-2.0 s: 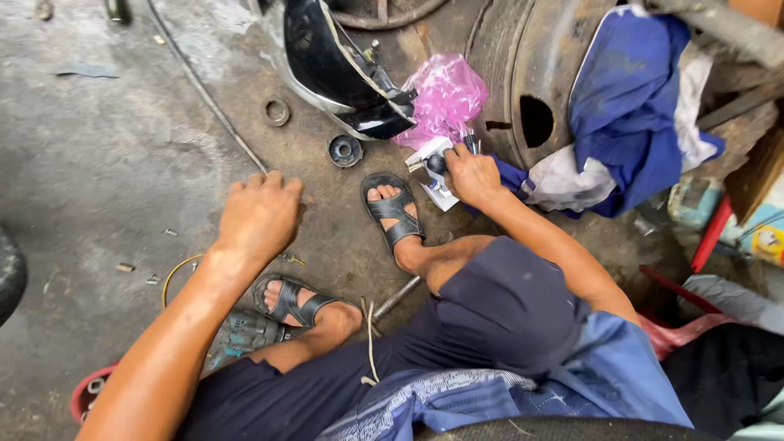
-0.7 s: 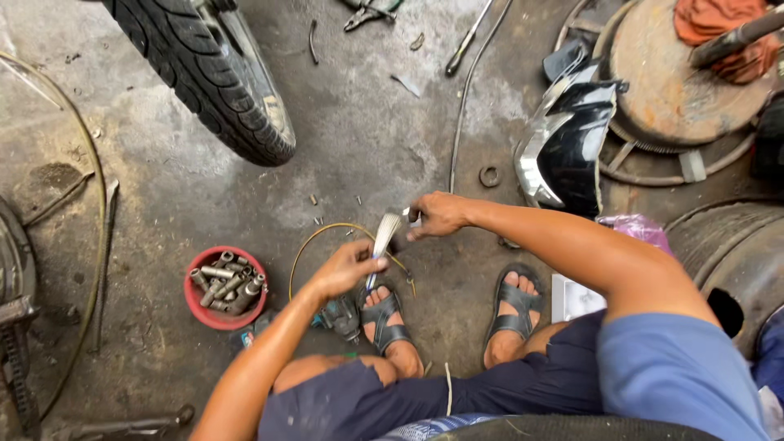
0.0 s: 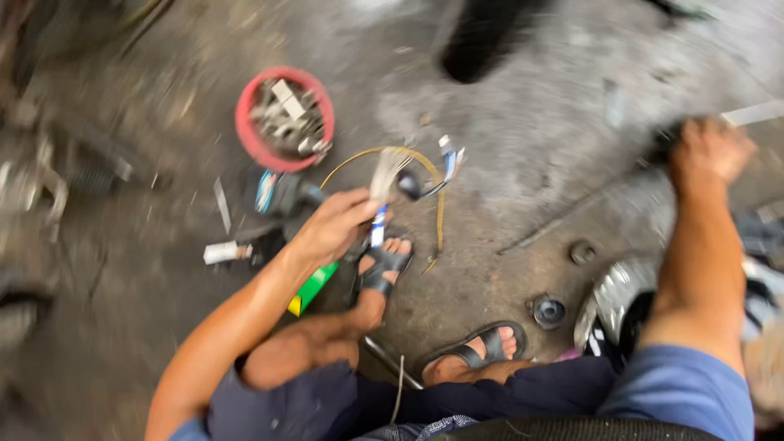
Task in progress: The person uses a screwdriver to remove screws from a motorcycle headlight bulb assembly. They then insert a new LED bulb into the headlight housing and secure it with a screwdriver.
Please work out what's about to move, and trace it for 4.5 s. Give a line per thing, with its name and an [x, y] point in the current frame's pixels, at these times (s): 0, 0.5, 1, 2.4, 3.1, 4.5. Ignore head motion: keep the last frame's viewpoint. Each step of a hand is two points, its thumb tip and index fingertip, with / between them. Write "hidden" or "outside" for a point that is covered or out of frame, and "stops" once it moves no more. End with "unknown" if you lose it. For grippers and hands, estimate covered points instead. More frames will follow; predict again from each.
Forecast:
blue LED headlight bulb with braided straps and cable: [382, 208] [377, 212] [493, 221] [536, 242] [541, 251] [429, 193]
long screwdriver with green-black handle: [733, 119] [675, 139] outside outside outside outside
left hand: [378, 206]/[393, 196] [382, 217]/[391, 197] [475, 207]/[508, 179] [517, 242]/[519, 229] [520, 263]/[541, 234] [427, 216]/[415, 197]
right hand: [689, 143]/[687, 134] [648, 154]/[684, 94] outside unknown

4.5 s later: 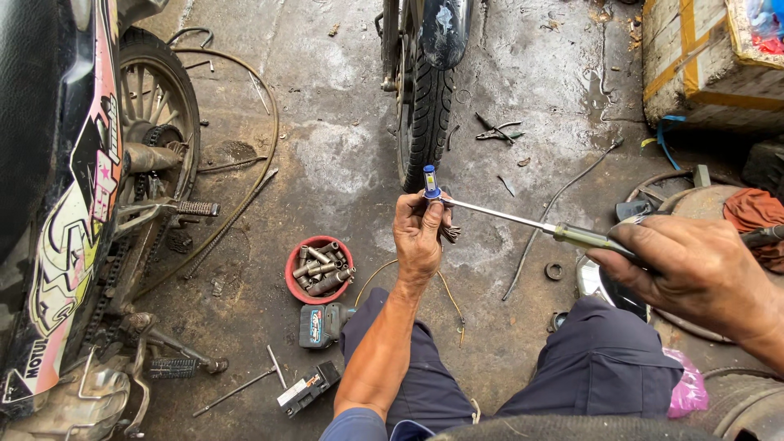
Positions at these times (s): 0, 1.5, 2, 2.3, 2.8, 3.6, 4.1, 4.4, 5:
blue LED headlight bulb with braided straps and cable: [434, 196] [440, 194] [445, 197] [446, 196] [452, 196] [455, 195] [465, 200] [470, 273] [486, 305]
long screwdriver with green-black handle: [557, 230] [536, 245] [549, 262] [550, 259] [553, 258] [553, 258] [562, 255] [567, 319] [544, 325]
left hand: [438, 206]/[429, 202] [437, 197]/[451, 191] [437, 198]/[458, 188] [441, 198]/[461, 190] [450, 199]/[467, 190] [454, 198]/[469, 190] [467, 202]/[475, 195] [470, 279]/[475, 283] [492, 313]/[485, 309]
right hand: [598, 261]/[620, 238] [569, 288]/[583, 264] [573, 298]/[576, 266] [576, 298]/[580, 266] [579, 298]/[580, 265] [578, 296]/[583, 264] [590, 271]/[607, 303] [590, 333]/[614, 361] [558, 342]/[588, 343]

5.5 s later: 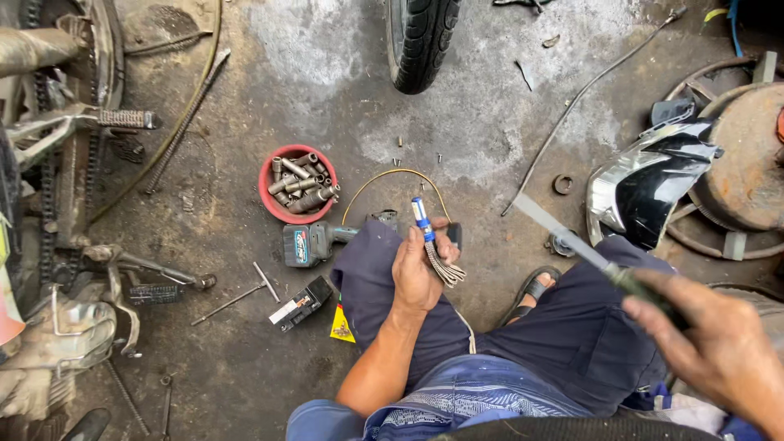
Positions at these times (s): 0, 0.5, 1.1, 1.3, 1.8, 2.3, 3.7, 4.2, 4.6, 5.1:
blue LED headlight bulb with braided straps and cable: [428, 233] [452, 234] [459, 236] [459, 236] [458, 235] [448, 253] [433, 255] [426, 256] [463, 258] [487, 292]
long screwdriver with green-black handle: [609, 269] [560, 286] [565, 289] [568, 289] [567, 288] [559, 311] [540, 306] [536, 307] [557, 317] [571, 359]
left hand: [413, 230]/[444, 222] [444, 238]/[467, 230] [452, 238]/[474, 230] [455, 238]/[475, 230] [454, 238]/[474, 231] [445, 264]/[460, 251] [436, 266]/[445, 256] [429, 262]/[438, 258] [458, 264]/[472, 271] [477, 290]/[482, 304]
right hand: [633, 315]/[633, 272] [592, 325]/[592, 287] [598, 329]/[600, 291] [599, 330]/[600, 292] [597, 329]/[600, 290] [591, 327]/[626, 368] [570, 330]/[591, 331] [558, 342]/[594, 331] [585, 355]/[578, 322] [599, 386]/[583, 366]

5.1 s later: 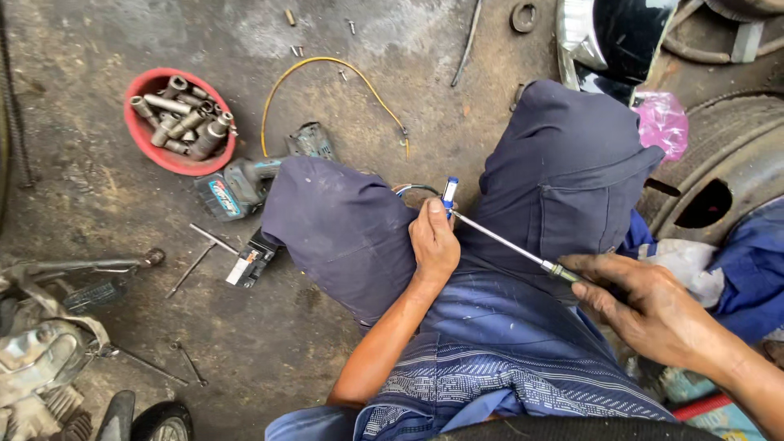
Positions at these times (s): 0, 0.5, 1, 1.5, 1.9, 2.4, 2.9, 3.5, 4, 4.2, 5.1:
blue LED headlight bulb with braided straps and cable: [447, 202] [455, 202] [429, 192] [420, 201] [419, 203] [419, 203] [417, 197] [413, 199] [358, 236] [181, 363] outside
long screwdriver with green-black handle: [545, 265] [536, 277] [509, 257] [507, 254] [508, 251] [510, 247] [506, 241] [508, 234] [493, 104] [488, 58] [390, 114]
left hand: [435, 205]/[445, 216] [443, 200]/[450, 216] [416, 190]/[424, 206] [406, 201]/[416, 217] [405, 201]/[417, 217] [405, 202]/[417, 216] [406, 198]/[418, 213] [409, 204]/[405, 201] [325, 234]/[367, 225] [152, 365]/[203, 334] outside
right hand: [577, 290]/[560, 267] [534, 282]/[540, 300] [518, 260]/[501, 266] [517, 255]/[502, 267] [512, 251]/[516, 272] [514, 248]/[540, 273] [509, 245]/[521, 261] [518, 249]/[524, 221] [530, 67]/[525, 33] [483, 78]/[487, 45] [408, 125]/[410, 95]

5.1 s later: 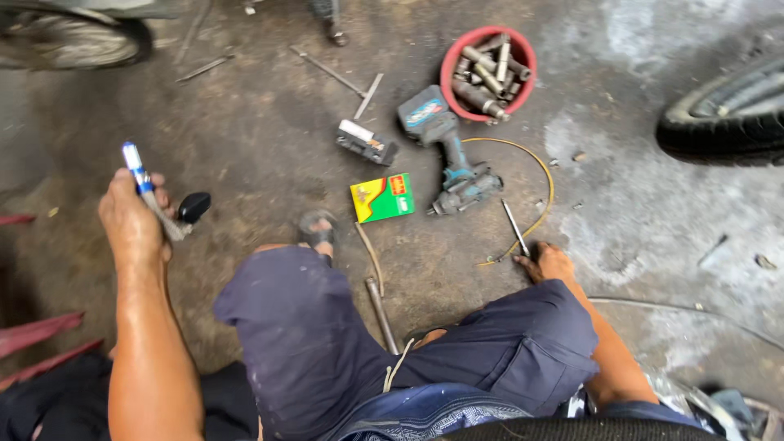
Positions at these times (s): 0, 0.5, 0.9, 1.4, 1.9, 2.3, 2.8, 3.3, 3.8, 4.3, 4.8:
blue LED headlight bulb with braided straps and cable: [145, 185] [244, 143] [242, 98] [256, 81] [229, 122] [222, 152] [253, 120] [275, 114] [254, 117] [227, 118] [189, 37]
metal T-handle socket wrench: [334, 75] [334, 75] [334, 75] [334, 75] [334, 75] [334, 75] [334, 75] [334, 75] [334, 75] [318, 71] [287, 89]
large long steel socket: [479, 100] [479, 100] [486, 108] [493, 162] [490, 84] [486, 66] stops
small screwdriver bit socket: hidden hidden hidden hidden hidden hidden hidden [399, 56] [285, 100] [241, 113] [197, 31]
left hand: [128, 174]/[162, 181] [233, 129]/[256, 142] [233, 87]/[254, 102] [246, 71]/[267, 89] [218, 112]/[242, 126] [212, 139]/[237, 153] [266, 123]/[265, 125] [286, 115]/[287, 121] [267, 113]/[268, 114] [238, 112]/[239, 107] [203, 33]/[203, 30]
right hand: [514, 256]/[535, 252] [496, 138]/[511, 106] [483, 127]/[501, 117] [498, 180]/[516, 176] [495, 109]/[503, 90] [468, 106]/[473, 110] [470, 90]/[469, 81] [393, 69]/[402, 79] [291, 90]/[299, 99] [336, 84]/[346, 77] [319, 134]/[307, 108]

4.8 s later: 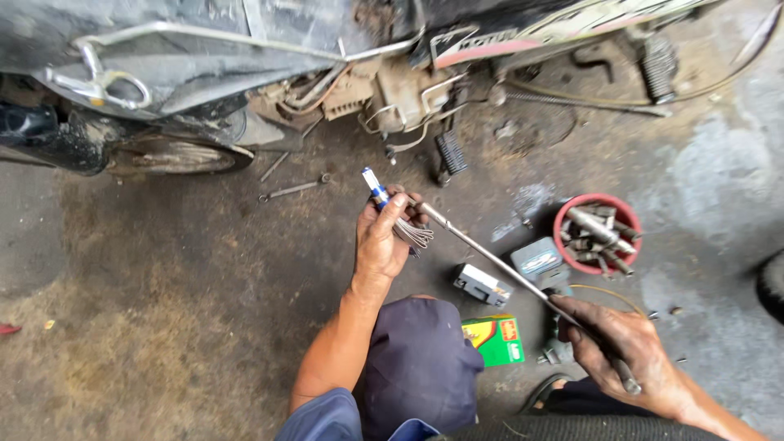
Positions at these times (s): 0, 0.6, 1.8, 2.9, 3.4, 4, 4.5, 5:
blue LED headlight bulb with braided straps and cable: [383, 200] [509, 185] [491, 253] [499, 255] [505, 260] [498, 258] [514, 252] [451, 204]
metal T-handle socket wrench: [508, 269] [622, 290] [593, 343] [601, 344] [626, 354] [628, 353] [614, 318] [537, 293]
small screwdriver bit socket: [414, 203] [539, 190] [493, 261] [505, 266] [510, 275] [504, 275] [518, 270] [453, 223]
left hand: [402, 199]/[398, 194] [544, 189]/[533, 183] [473, 236]/[507, 256] [484, 239]/[512, 263] [491, 252]/[512, 271] [489, 253]/[507, 269] [501, 243]/[509, 266] [441, 197]/[457, 218]
right hand: [573, 332]/[557, 302] [663, 366]/[635, 342] [658, 417]/[646, 397] [665, 415]/[657, 392] [722, 426]/[677, 424] [711, 425]/[712, 424] [770, 380]/[697, 331] [601, 372]/[585, 320]

